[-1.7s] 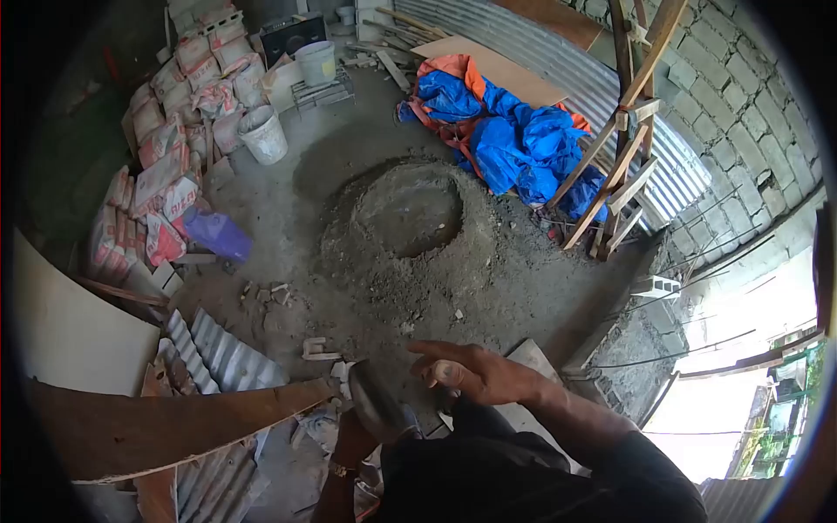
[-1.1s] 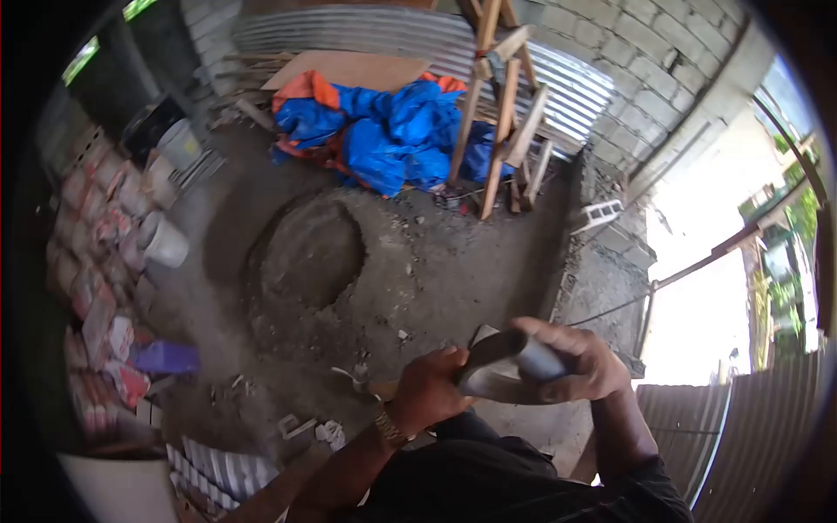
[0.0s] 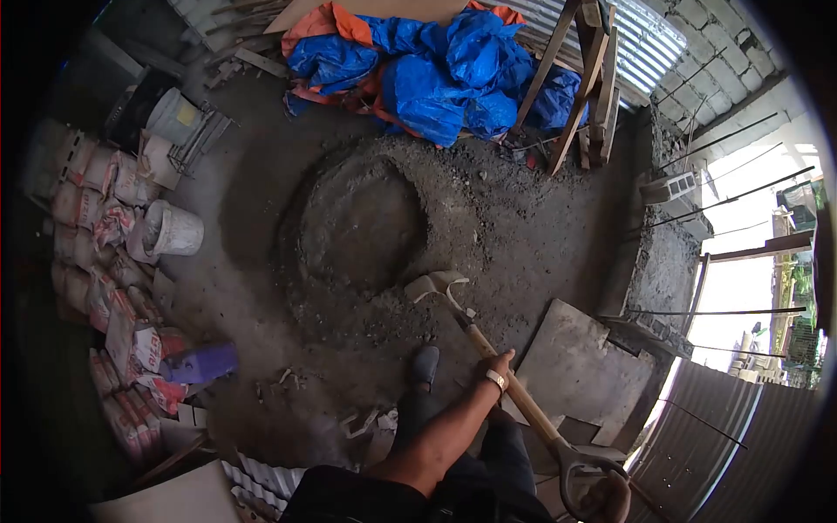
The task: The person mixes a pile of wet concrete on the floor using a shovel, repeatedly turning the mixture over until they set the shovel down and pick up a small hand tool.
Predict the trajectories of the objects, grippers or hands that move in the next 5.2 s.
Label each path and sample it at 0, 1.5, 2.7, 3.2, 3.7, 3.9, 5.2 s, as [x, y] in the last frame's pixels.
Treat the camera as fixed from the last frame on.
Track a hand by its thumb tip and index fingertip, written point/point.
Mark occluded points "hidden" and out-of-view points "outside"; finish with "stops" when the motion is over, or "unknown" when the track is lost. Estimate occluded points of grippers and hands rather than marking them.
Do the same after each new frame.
shovel with wooden shaft and D-grip: [513, 388] [542, 393] [570, 375] [508, 318] [559, 319] [524, 297] [538, 368]
left hand: [513, 350]/[506, 358] [539, 368]/[536, 374] [574, 364]/[570, 367] [482, 286]/[480, 291] [559, 298]/[554, 304] [502, 265]/[501, 270] [527, 335]/[523, 340]
right hand: [616, 476]/[606, 472] [639, 462]/[638, 460] [651, 458]/[650, 459] [601, 378]/[605, 378] [655, 402]/[654, 405] [610, 353]/[613, 356] [625, 438]/[624, 441]

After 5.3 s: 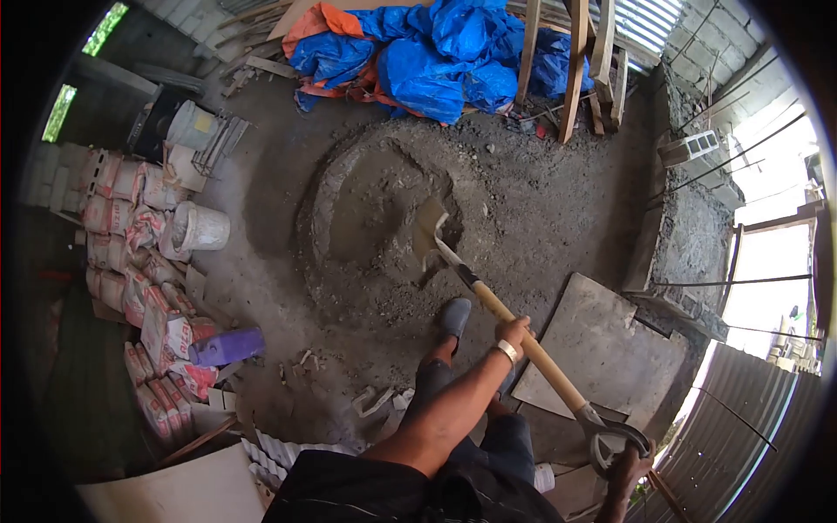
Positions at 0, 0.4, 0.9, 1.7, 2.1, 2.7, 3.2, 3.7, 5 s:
shovel with wooden shaft and D-grip: [531, 348] [522, 395] [478, 414] [454, 407] [428, 408] [474, 386] [529, 422] [547, 399] [520, 391]
left hand: [529, 317]/[526, 322] [525, 366]/[523, 372] [488, 389]/[484, 394] [459, 376]/[454, 377] [432, 384]/[430, 387] [471, 339]/[466, 345] [536, 398]/[532, 403] [556, 383]/[552, 385] [526, 367]/[522, 369]
right hand: [635, 442]/[634, 446] [609, 485]/[609, 485] outside/[564, 517] [540, 502]/[537, 504] [509, 489]/[510, 488] [533, 501]/[548, 499] outside/[575, 522] [587, 500]/[589, 501] [559, 488]/[564, 487]

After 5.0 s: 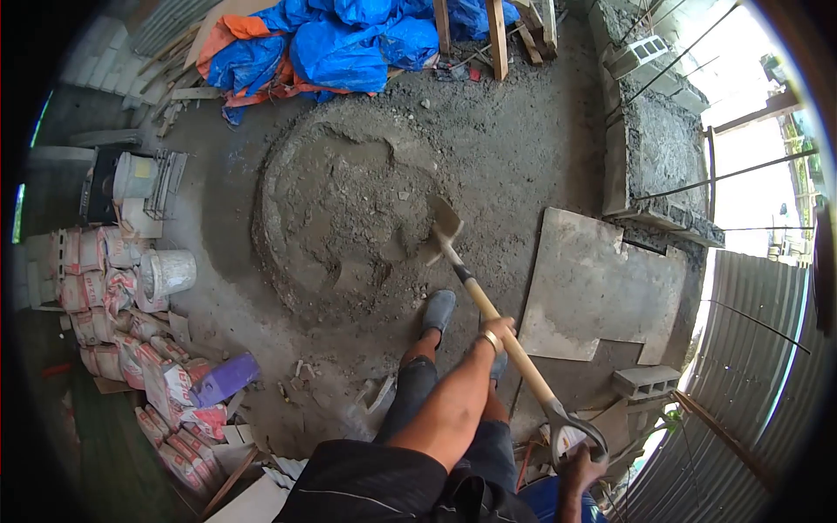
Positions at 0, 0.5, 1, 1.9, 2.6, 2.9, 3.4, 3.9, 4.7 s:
shovel with wooden shaft and D-grip: [514, 349] [486, 316] [558, 315] [474, 264] [558, 388] [488, 306] [453, 294] [511, 347] [482, 357]
left hand: [515, 320]/[512, 323] [475, 271]/[471, 278] [565, 292]/[560, 297] [451, 218]/[452, 230] [561, 364]/[557, 369] [480, 277]/[479, 282] [427, 251]/[427, 258] [493, 308]/[495, 318] [451, 309]/[448, 313]
right hand: [587, 448]/[592, 446] [579, 419]/[586, 419] [637, 438]/[639, 439] [624, 377]/[636, 370] [629, 485]/[631, 484] [581, 391]/[583, 393] [563, 381]/[569, 380] [631, 442]/[632, 440] [572, 421]/[576, 421]

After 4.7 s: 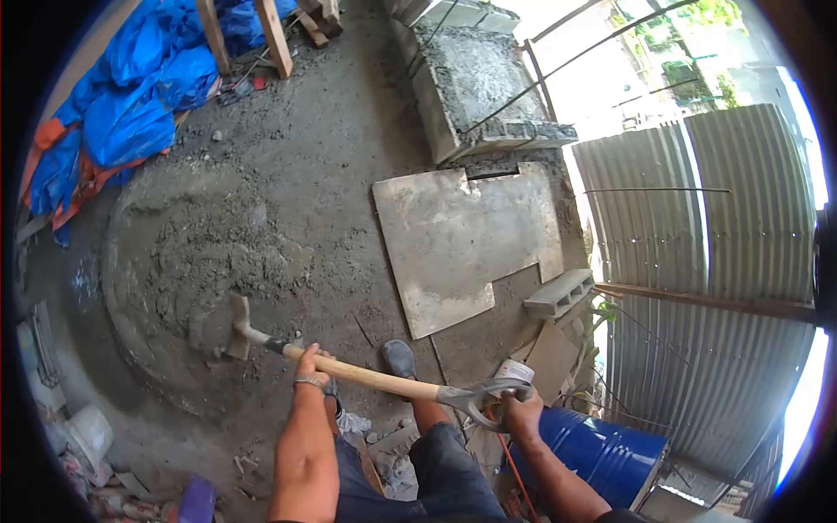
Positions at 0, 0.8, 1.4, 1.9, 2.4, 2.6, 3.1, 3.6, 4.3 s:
shovel with wooden shaft and D-grip: [373, 379] [382, 415] [463, 369] [320, 324] [264, 358] [330, 343] [369, 281] [238, 311] [385, 255]
left hand: [316, 343]/[317, 349] [275, 357]/[291, 373] [443, 338]/[442, 345] [287, 297]/[289, 302] [212, 319]/[222, 331] [290, 309]/[296, 318] [346, 250]/[350, 260] [209, 273]/[213, 281] [374, 225]/[374, 233]
right hand: [510, 392]/[514, 389] [545, 429]/[554, 423] [615, 404]/[617, 400] [495, 346]/[502, 342] [473, 376]/[490, 378] [540, 373]/[540, 371] [546, 338]/[549, 336] [403, 345]/[426, 347] [547, 337]/[549, 341]

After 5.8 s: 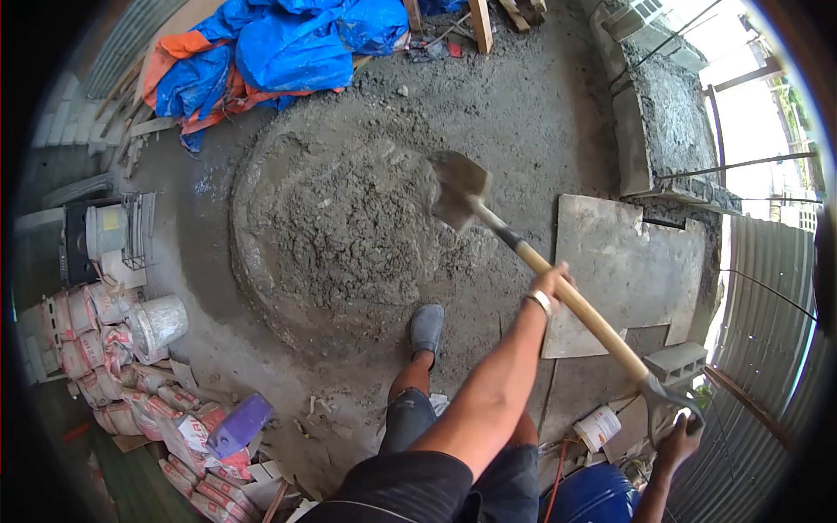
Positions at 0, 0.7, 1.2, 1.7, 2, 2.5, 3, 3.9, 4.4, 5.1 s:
shovel with wooden shaft and D-grip: [573, 301] [483, 348] [577, 263] [454, 179] [375, 274] [406, 286] [551, 338] [531, 345] [504, 347] [435, 322]
left hand: [565, 261]/[563, 271] [432, 283]/[432, 298] [586, 243]/[580, 248] [417, 151]/[420, 157] [351, 222]/[353, 232] [389, 238]/[396, 247] [525, 265]/[523, 271] [509, 304]/[506, 311] [477, 304]/[472, 308] [405, 271]/[376, 277]
right hand: [684, 416]/[685, 417] [678, 419]/[685, 425] [666, 413]/[663, 420] [638, 234]/[645, 239] [565, 384]/[588, 388] [578, 509]/[581, 502] [621, 510]/[635, 499] [652, 420]/[652, 419] [623, 418]/[624, 417] [576, 448]/[579, 426]

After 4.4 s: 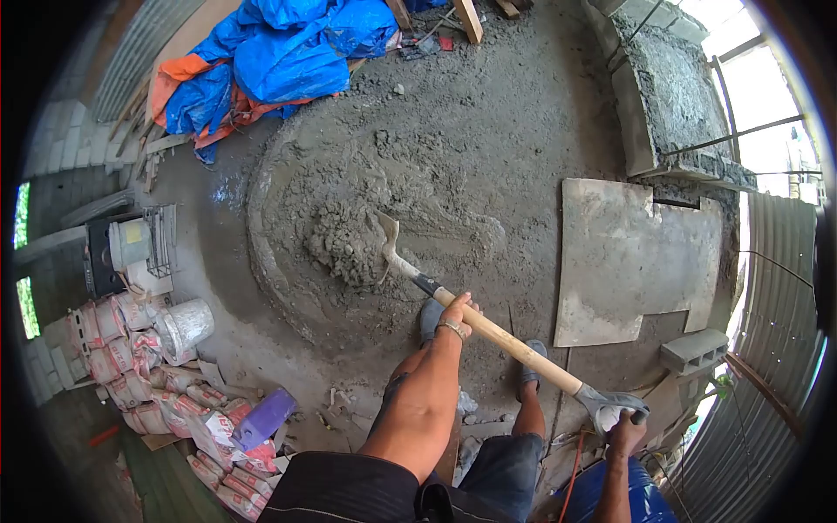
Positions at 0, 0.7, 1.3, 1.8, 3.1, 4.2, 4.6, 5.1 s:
shovel with wooden shaft and D-grip: [497, 336] [408, 311] [477, 347] [526, 390] [433, 240] [517, 166] [390, 234] [547, 366]
left hand: [469, 294]/[466, 298] [391, 264]/[368, 271] [463, 306]/[416, 301] [466, 306]/[468, 315] [381, 203]/[392, 214] [478, 138]/[481, 147] [349, 198]/[352, 207] [514, 324]/[517, 336]
right hand: [624, 412]/[626, 410] [529, 443]/[541, 419] [629, 467]/[623, 486] [695, 489]/[669, 492] [639, 317]/[649, 320] [687, 225]/[693, 229] [567, 291]/[591, 294] [713, 443]/[715, 436]

